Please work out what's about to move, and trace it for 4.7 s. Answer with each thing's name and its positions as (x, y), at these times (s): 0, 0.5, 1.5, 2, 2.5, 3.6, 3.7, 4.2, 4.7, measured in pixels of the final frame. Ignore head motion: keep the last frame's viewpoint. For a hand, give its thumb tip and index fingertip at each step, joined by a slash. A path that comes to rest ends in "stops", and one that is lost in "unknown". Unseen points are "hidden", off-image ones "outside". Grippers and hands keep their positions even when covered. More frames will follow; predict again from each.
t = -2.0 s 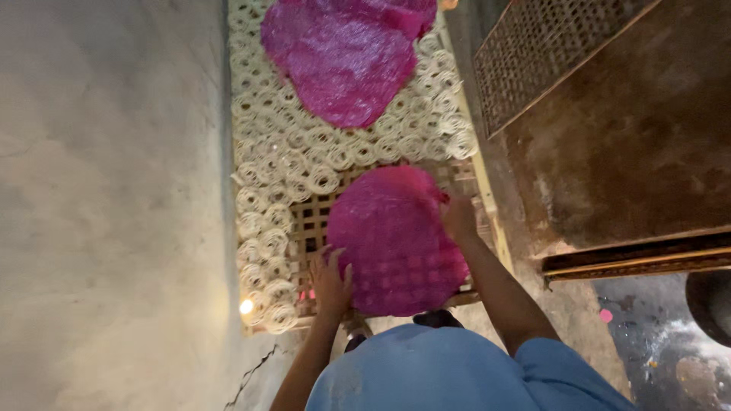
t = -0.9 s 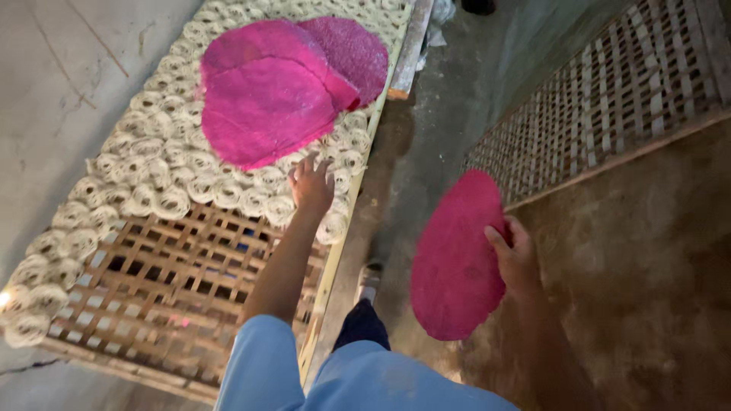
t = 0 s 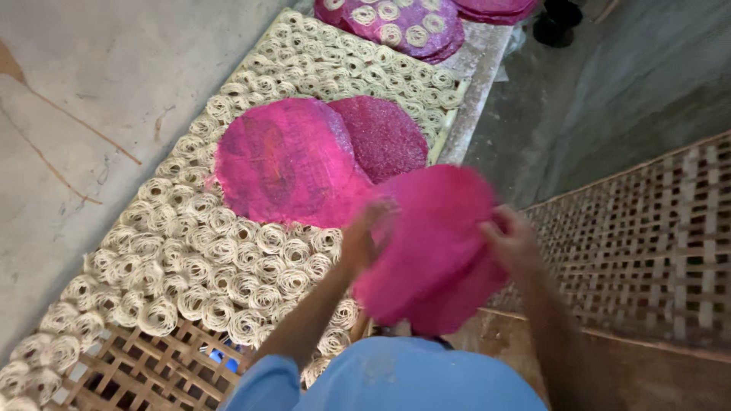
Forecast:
round pink mesh mat: (459, 295) (483, 236) hidden hidden hidden hidden hidden hidden hidden
round pink mesh mat: (423, 237) (464, 213) (531, 141) hidden hidden hidden hidden hidden hidden
round pink mesh mat: (283, 162) (312, 159) (326, 153) (528, 125) (519, 96) hidden hidden hidden hidden
round dark pink mesh mat: (383, 139) (383, 139) (383, 139) (346, 173) (352, 180) outside outside stops
round purple-pink mesh mat: (402, 23) (402, 23) (402, 23) (402, 23) (402, 23) (402, 23) (402, 23) (398, 23) outside
coiled noodle nest: hidden hidden (429, 5) (429, 5) (429, 5) (429, 5) (429, 5) (429, 5) outside
left hand: (393, 225)/(394, 206) (358, 158)/(357, 155) (338, 147)/(321, 134) (314, 151)/(291, 142) (298, 170)/(289, 170) (348, 137)/(346, 132) (350, 135)/(346, 130) (428, 134)/(424, 139) (418, 120)/(415, 116)
right hand: (482, 224)/(486, 211) (487, 174)/(474, 172) (523, 127)/(507, 118) (545, 99)/(549, 66) (504, 86)/(492, 70) outside (508, 14)/outside (407, 48)/(410, 37) outside/(404, 3)

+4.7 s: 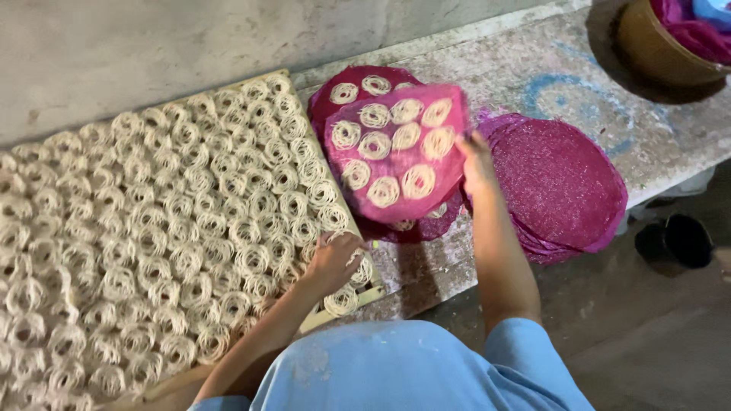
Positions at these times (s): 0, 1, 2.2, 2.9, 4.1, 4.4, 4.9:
round purple-pink mesh mat: (395, 152) (141, 365) outside outside outside outside outside
coiled noodle nest: (436, 113) hidden hidden (53, 336) outside (18, 397) outside
coiled noodle nest: (407, 111) hidden hidden (74, 290) (77, 275) stops
coiled noodle nest: (375, 115) hidden hidden (3, 292) outside stops
coiled noodle nest: (407, 136) hidden hidden (27, 339) outside stops
coiled noodle nest: (437, 143) (307, 262) outside (43, 381) outside stops
coiled noodle nest: (418, 182) (286, 318) outside (17, 408) outside stops
coiled noodle nest: (375, 145) hidden hidden outside outside stops
coiled noodle nest: (345, 135) hidden hidden outside outside stops
coiled noodle nest: (355, 175) (185, 306) outside outside outside stops
coiled noodle nest: (384, 192) (225, 335) outside outside outside stops
left hand: (362, 257)/(367, 249) (209, 277)/(239, 263) outside outside outside outside outside
right hand: (458, 133)/(454, 128) (370, 267)/(370, 242) (9, 365)/(29, 332) (158, 395)/(182, 393) (53, 325)/(62, 317) (76, 368)/(95, 356) (36, 289)/(57, 278)

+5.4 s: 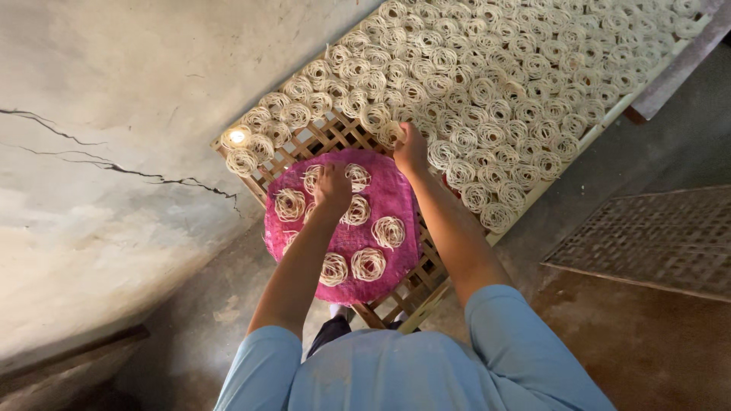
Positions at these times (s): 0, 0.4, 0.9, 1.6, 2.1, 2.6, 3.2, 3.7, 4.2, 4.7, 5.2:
coiled noodle nest: (354, 178) (356, 178) (407, 179) (411, 149) stops
coiled noodle nest: (316, 179) (316, 179) (316, 179) (325, 181) (420, 173) (426, 169) stops
coiled noodle nest: (354, 210) (354, 210) (354, 210) (354, 210) (354, 210) (356, 210) (411, 213) (442, 189) stops
coiled noodle nest: (388, 232) (388, 232) (388, 232) (388, 232) (388, 232) (388, 232) (388, 232) (388, 231) (400, 236) (451, 206) (452, 207)
left hand: (351, 175)/(345, 158) (356, 175)/(351, 167) (346, 200)/(338, 181) (328, 167)/(319, 164) (378, 209)/(375, 192) (354, 203)/(350, 193) (398, 224)/(389, 209) (386, 228)/(380, 210) (407, 240)/(406, 227) (367, 261)/(369, 237) (376, 266)/(373, 256)
right hand: (394, 132)/(397, 114) (386, 164)/(386, 164) (412, 178)/(409, 174) (409, 152)/(417, 136) (418, 168)/(418, 166) (429, 166)/(439, 157) (419, 208)/(413, 206) (449, 181)/(450, 177) (421, 221)/(418, 225) (465, 198)/(461, 196) (442, 227)/(450, 220)

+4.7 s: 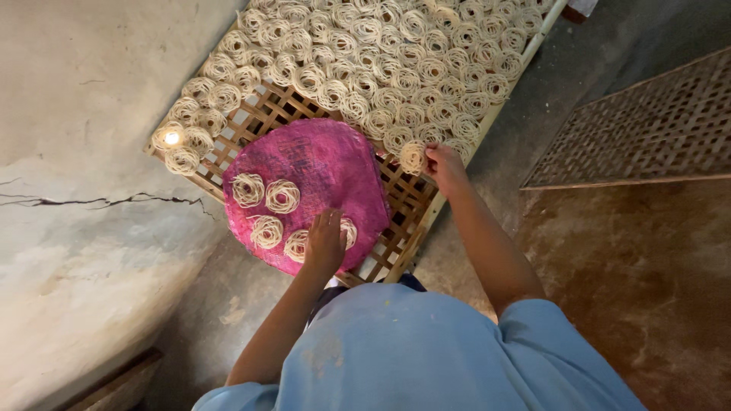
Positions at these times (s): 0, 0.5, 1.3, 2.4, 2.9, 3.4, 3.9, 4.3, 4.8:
round purple-pink mesh mat: (305, 195) (305, 195) (305, 195) (305, 195) (305, 195) (304, 195) (350, 194) (361, 194) (361, 194)
coiled noodle nest: (344, 233) (347, 232) (414, 209) (416, 204) (446, 182) (435, 173) hidden hidden hidden
coiled noodle nest: (282, 196) (282, 196) (282, 196) (282, 196) (282, 196) (282, 196) (330, 209) (340, 210) (361, 198)
coiled noodle nest: (248, 190) (248, 190) (248, 190) (248, 190) (248, 190) (248, 190) (297, 217) (314, 220) (317, 226)
coiled noodle nest: (266, 232) (266, 232) (266, 232) (266, 232) (266, 232) (266, 232) (335, 247) (345, 249) (345, 249)
left hand: (345, 232)/(341, 209) (355, 235)/(350, 226) (373, 229)/(370, 216) (409, 207)/(406, 192) (393, 231)/(387, 206) (369, 244)/(368, 217) (416, 216)/(413, 192) (312, 222)/(304, 201) (332, 230)/(325, 221)
right hand: (427, 146)/(423, 144) (410, 181)/(417, 172) (416, 209)/(425, 204) (425, 202)/(423, 197) (447, 176)/(449, 165) (445, 171)/(450, 153) (455, 167)/(460, 155) (343, 226)/(344, 216) (370, 189)/(369, 187)

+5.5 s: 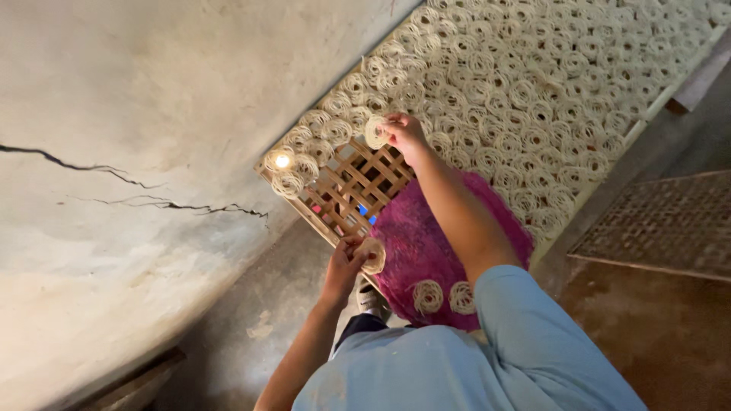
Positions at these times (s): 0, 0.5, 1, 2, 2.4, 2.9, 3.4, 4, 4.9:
coiled noodle nest: (370, 255) (336, 196) (353, 149) stops
coiled noodle nest: (427, 297) (427, 297) (427, 297) (426, 292) (429, 295) (386, 276) (351, 247) (314, 208) (319, 180)
coiled noodle nest: (463, 298) (463, 298) (463, 298) (470, 293) (472, 290) (505, 243) (344, 168) stops
left hand: (365, 252)/(362, 240) (350, 203)/(340, 190) (361, 224)/(340, 197) (415, 288)/(423, 275) (412, 292)/(420, 276) (378, 270)/(376, 266) (348, 245)/(346, 242) (326, 210)/(320, 203) (339, 242)/(339, 229)
right hand: (378, 119)/(382, 113) (366, 155)/(369, 157) (359, 138)/(356, 133) (445, 306)/(453, 295) (449, 297)/(453, 292) (511, 230)/(512, 233) (339, 156)/(343, 148) (340, 167)/(343, 162) (327, 173)/(330, 160)

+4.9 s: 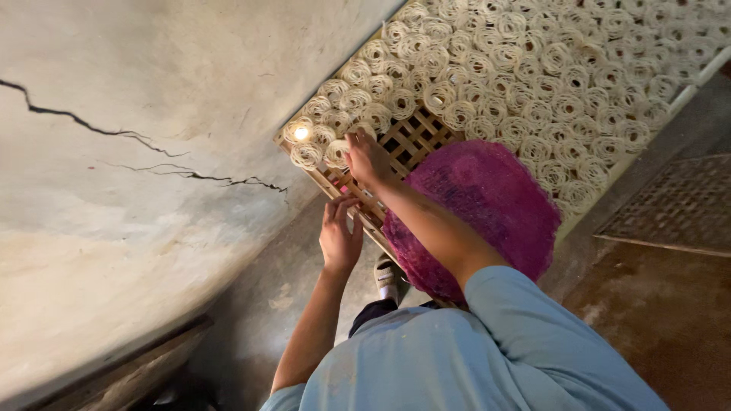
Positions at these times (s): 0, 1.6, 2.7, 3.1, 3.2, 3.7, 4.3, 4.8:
round purple-pink mesh mat: (471, 221) (656, 42) (581, 68) stops
coiled noodle nest: hidden (447, 168) (458, 168) (483, 158) (501, 145) (355, 179) (338, 175) (329, 174)
left hand: (358, 216)/(357, 203) (372, 212)/(373, 200) (435, 240)/(439, 229) (439, 243)/(446, 232) (440, 242)/(447, 230) (338, 182)/(341, 174) (322, 179)/(317, 173) (396, 214)/(400, 199)
right hand: (346, 148)/(349, 134) outside (452, 186)/(455, 181) (490, 153)/(489, 151) (508, 131)/(503, 133) (356, 170)/(356, 163) (347, 172)/(355, 162) (430, 202)/(432, 196)

